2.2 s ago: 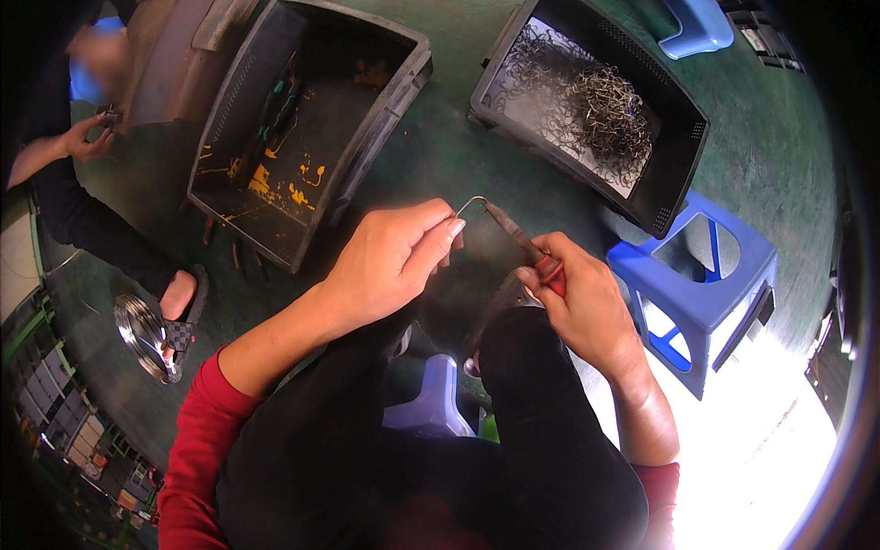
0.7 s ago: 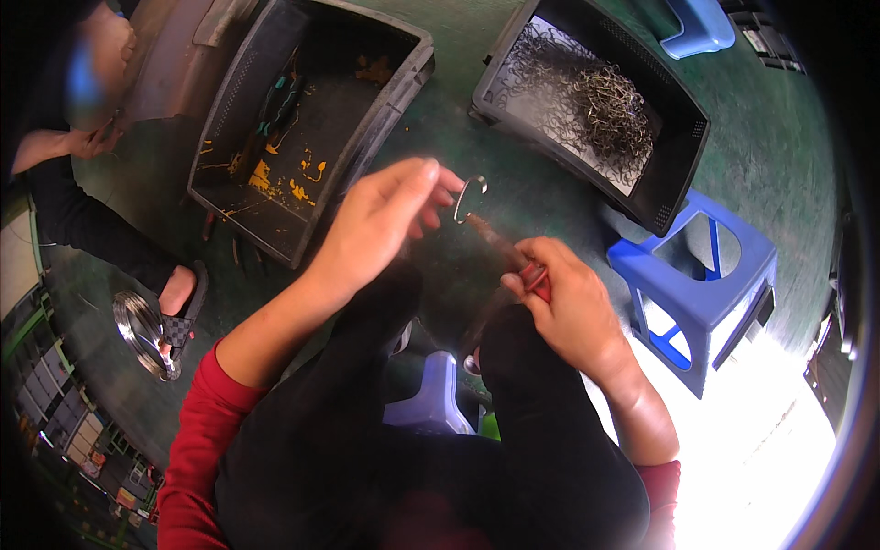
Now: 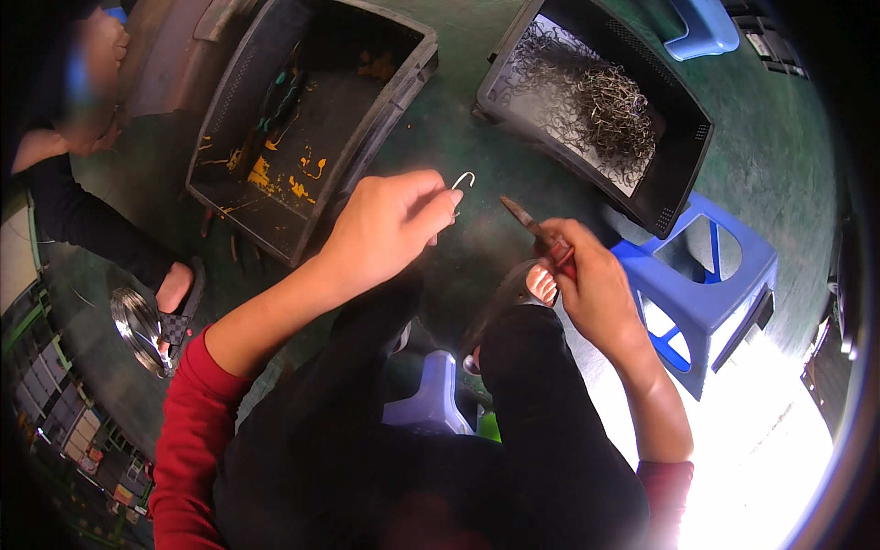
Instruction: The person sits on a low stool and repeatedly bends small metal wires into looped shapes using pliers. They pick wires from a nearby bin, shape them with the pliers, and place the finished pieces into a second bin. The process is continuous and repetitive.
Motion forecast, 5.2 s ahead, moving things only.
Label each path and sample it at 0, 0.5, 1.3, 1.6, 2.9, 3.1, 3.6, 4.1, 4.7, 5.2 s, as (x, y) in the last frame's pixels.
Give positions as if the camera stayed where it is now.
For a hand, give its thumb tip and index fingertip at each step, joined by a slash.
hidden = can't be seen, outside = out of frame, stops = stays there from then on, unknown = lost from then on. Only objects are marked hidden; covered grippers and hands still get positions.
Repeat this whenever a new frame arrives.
red-handled pliers: (546, 239) (531, 256) (539, 246) (539, 242) (530, 286) (531, 290) (533, 291) (532, 272) (526, 279) (522, 291)
small bent metal wire hook: (461, 180) (474, 200) (477, 202) (474, 204) (471, 192) (466, 217) (467, 230) (478, 204) (484, 214) (487, 215)
left hand: (454, 198)/(436, 222) (461, 222)/(434, 228) (465, 210)/(450, 266) (462, 213)/(449, 269) (451, 186)/(463, 168) (438, 212)/(459, 193) (448, 213)/(471, 192) (470, 228)/(499, 204) (467, 235)/(506, 223) (458, 232)/(507, 209)
right hand: (545, 266)/(548, 231) (516, 278)/(520, 253) (552, 268)/(545, 235) (555, 257)/(544, 227) (514, 314)/(497, 298) (512, 322)/(500, 306) (517, 316)/(515, 287) (529, 289)/(538, 262) (513, 300)/(523, 284) (509, 315)/(509, 312)

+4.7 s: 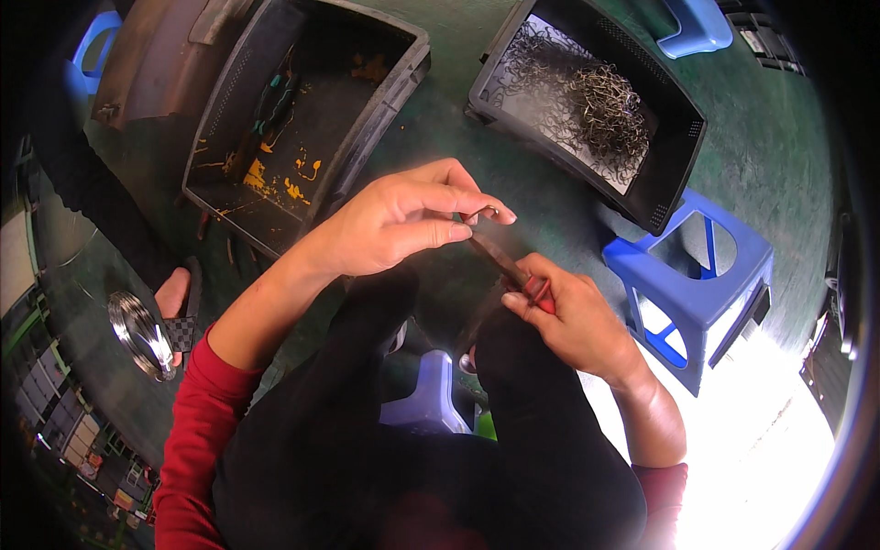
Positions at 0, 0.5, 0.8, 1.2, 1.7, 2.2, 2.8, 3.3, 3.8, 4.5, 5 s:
red-handled pliers: (520, 276) (515, 288) (509, 308) (531, 268) (530, 267) (534, 268) (532, 271) (532, 266) (536, 260) (539, 252) (524, 257)
small bent metal wire hook: (477, 213) (480, 214) (473, 239) (470, 190) (477, 208) (466, 209) (478, 220) (484, 223) (488, 217) (476, 187) (475, 193)
left hand: (460, 234)/(499, 221) (451, 231)/(499, 208) (466, 215)/(498, 206) (453, 202)/(474, 195) (462, 215)/(479, 211) (452, 215)/(465, 217) (463, 227)/(476, 227) (466, 240)/(481, 234) (469, 240)/(484, 241) (466, 216)/(474, 179) (454, 201)/(450, 193)
right hand: (507, 298)/(517, 282) (503, 313)/(503, 309) (509, 330)/(486, 331) (516, 296)/(513, 271) (516, 296)/(511, 273) (518, 294)/(517, 275) (510, 294)/(510, 283) (513, 286)/(520, 267) (517, 272)/(525, 253) (527, 271)/(530, 247) (510, 272)/(517, 245)

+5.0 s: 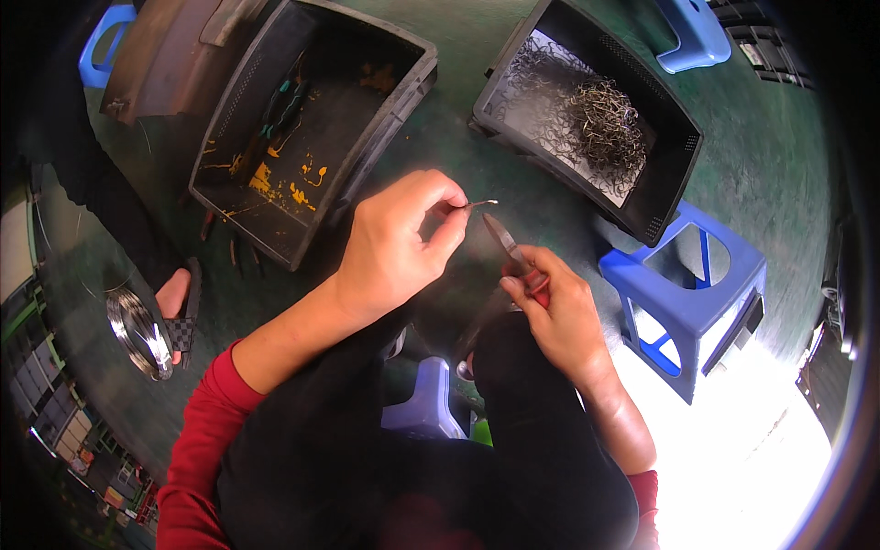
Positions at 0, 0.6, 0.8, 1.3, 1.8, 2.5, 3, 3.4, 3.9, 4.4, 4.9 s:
red-handled pliers: (523, 265) (565, 229) (573, 226) (567, 239) (551, 243) (517, 266) (520, 266) (517, 269) (516, 275) (516, 273) (523, 263)
small bent metal wire hook: (478, 203) (499, 240) (504, 233) (502, 234) (478, 212) (472, 198) (474, 197) (472, 193) (476, 199) (479, 198) (454, 180)
left hand: (458, 211)/(455, 203) (469, 240)/(485, 231) (478, 229)/(478, 209) (465, 194)/(484, 232) (474, 212)/(471, 221) (469, 200)/(467, 211) (467, 213)/(495, 187) (468, 217)/(500, 186) (469, 223)/(505, 194) (468, 200)/(498, 186) (456, 163)/(465, 164)
right hand: (509, 280)/(516, 255) (515, 247)/(527, 220) (526, 239)/(533, 216) (520, 249)/(531, 220) (540, 262)/(543, 234) (526, 290)/(521, 259) (524, 292)/(521, 269) (516, 295)/(515, 274) (510, 305)/(513, 284) (502, 308)/(504, 290) (512, 288)/(513, 260)

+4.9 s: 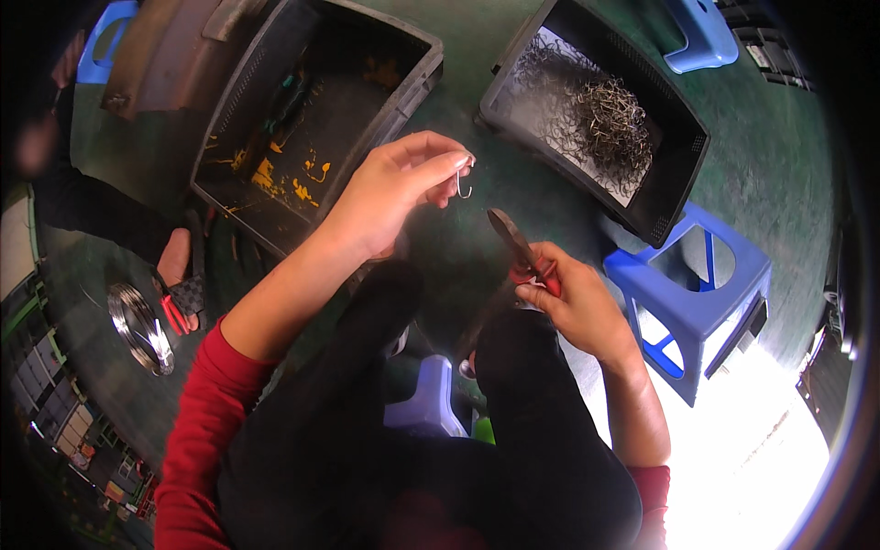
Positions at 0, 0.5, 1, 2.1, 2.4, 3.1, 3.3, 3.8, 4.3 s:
red-handled pliers: (528, 263) (515, 275) (527, 269) (532, 250) (533, 251) (581, 211) (574, 212) (513, 254) (491, 269)
small bent metal wire hook: (459, 177) (470, 200) (472, 207) (476, 206) (473, 203) hidden hidden hidden hidden
small bent metal wire hook: hidden hidden hidden hidden hidden (324, 90) (332, 88) (404, 135) (434, 170)
left hand: (462, 160)/(470, 161) (451, 215)/(456, 206) (446, 210)/(449, 216) (462, 205)/(445, 255) (454, 174)/(456, 242) (329, 95)/(320, 93) (333, 88)/(329, 91) (394, 126)/(401, 109) (415, 163)/(420, 156)
right hand: (517, 287)/(518, 259) (503, 306)/(493, 280) (509, 293)/(511, 280) (541, 268)/(539, 232) (528, 274)/(530, 246) (588, 195)/(562, 188) (573, 202)/(553, 192) (498, 273)/(481, 244) (474, 299)/(459, 272)

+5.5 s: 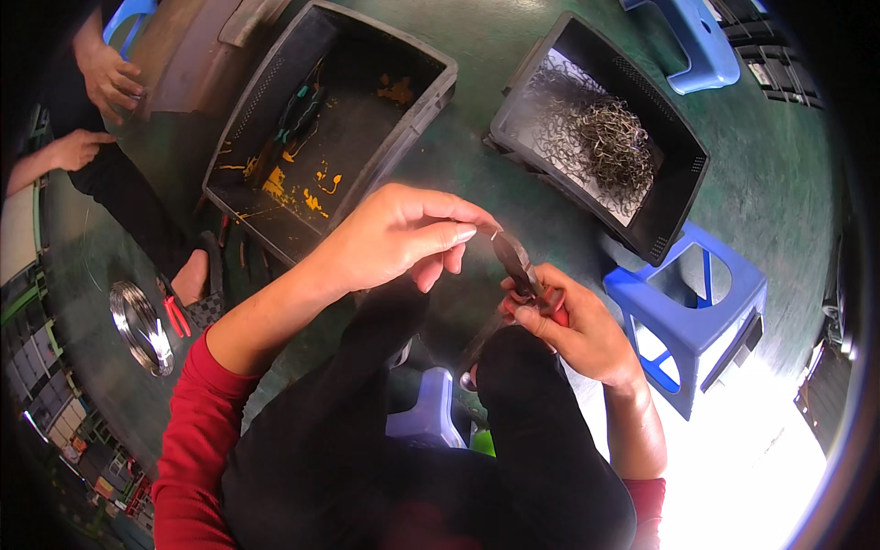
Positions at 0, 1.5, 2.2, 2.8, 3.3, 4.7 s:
red-handled pliers: (529, 286) (538, 282) (539, 270) (534, 281) (514, 305) (538, 285)
small bent metal wire hook: (484, 231) (493, 234) (498, 225) (484, 203) (484, 198) (498, 229)
left hand: (464, 228)/(492, 230) (480, 239)/(494, 243) (491, 238)/(502, 245) (484, 201)/(495, 201) (482, 190)/(498, 188) (482, 231)/(508, 231)
right hand: (518, 312)/(511, 288) (519, 299)/(528, 298) (518, 275)/(540, 285) (513, 292)/(501, 295) (512, 305)/(464, 327) (517, 301)/(514, 292)

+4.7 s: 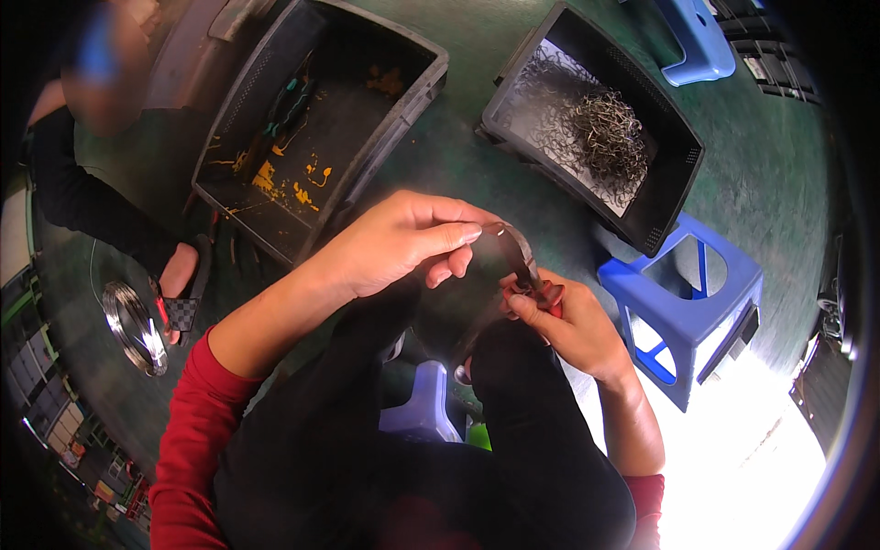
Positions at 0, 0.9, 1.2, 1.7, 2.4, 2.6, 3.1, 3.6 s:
red-handled pliers: (532, 282) (534, 270) (537, 268) (530, 272) (523, 291) (514, 294) (493, 304) (493, 287)
small bent metal wire hook: (491, 225) (490, 228) (489, 226) (477, 202) hidden hidden hidden hidden
left hand: (474, 228)/(502, 228) (475, 243)/(493, 239) (476, 240)/(502, 225) (468, 226)/(485, 210) (511, 118)/(514, 96) (509, 197)/(570, 192) outside (527, 462)/(568, 456)
right hand: (511, 299)/(508, 290) (514, 278)/(528, 275) (515, 284)/(519, 274) (515, 289)/(517, 273) (506, 303)/(513, 284) (499, 308)/(509, 289) (489, 318)/(500, 309) (495, 307)/(505, 296)

